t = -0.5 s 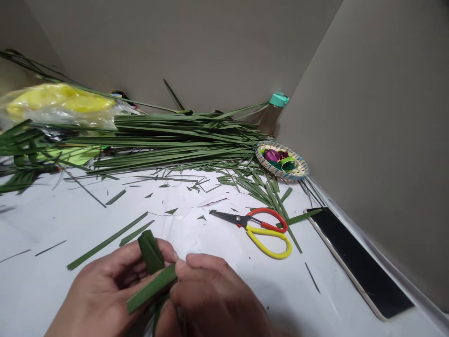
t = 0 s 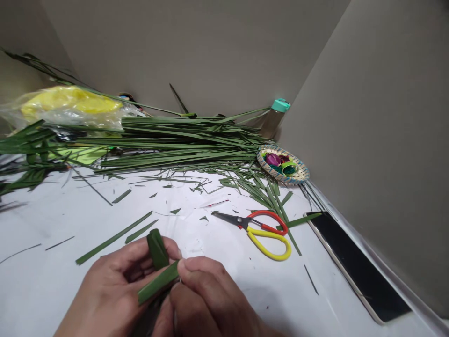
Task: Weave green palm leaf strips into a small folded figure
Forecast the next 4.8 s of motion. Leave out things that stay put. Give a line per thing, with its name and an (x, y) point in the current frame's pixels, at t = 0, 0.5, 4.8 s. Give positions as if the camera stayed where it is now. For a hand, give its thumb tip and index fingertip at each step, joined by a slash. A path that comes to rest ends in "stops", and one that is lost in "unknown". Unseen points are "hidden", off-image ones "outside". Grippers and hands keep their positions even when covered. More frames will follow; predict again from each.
right hand: (180, 299)/(169, 289) (178, 300)/(160, 300) (274, 206)/(257, 226)

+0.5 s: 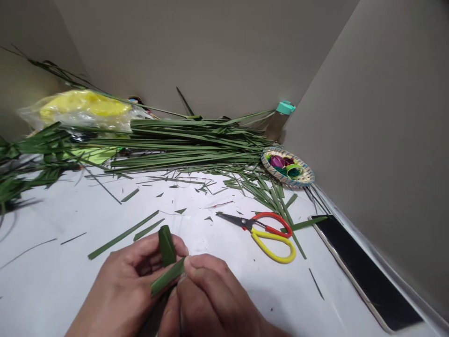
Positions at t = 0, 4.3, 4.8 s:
folded green palm leaf figure: (167, 273) hidden (195, 283)
wooden-handled awl: hidden (291, 231) (242, 298)
right hand: (184, 297)/(168, 295) (280, 208)/(263, 227) (204, 293)/(194, 287)

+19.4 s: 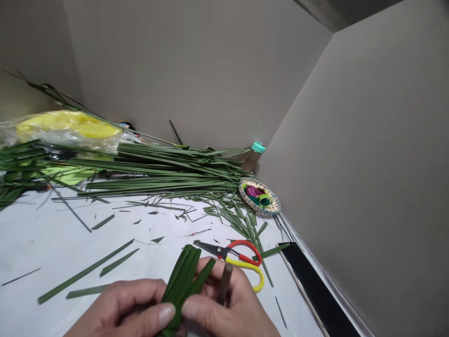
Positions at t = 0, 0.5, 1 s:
folded green palm leaf figure: (181, 295) (184, 304) (179, 319)
right hand: (167, 324)/(178, 290) (185, 306)/(192, 303) (190, 288)/(204, 303)

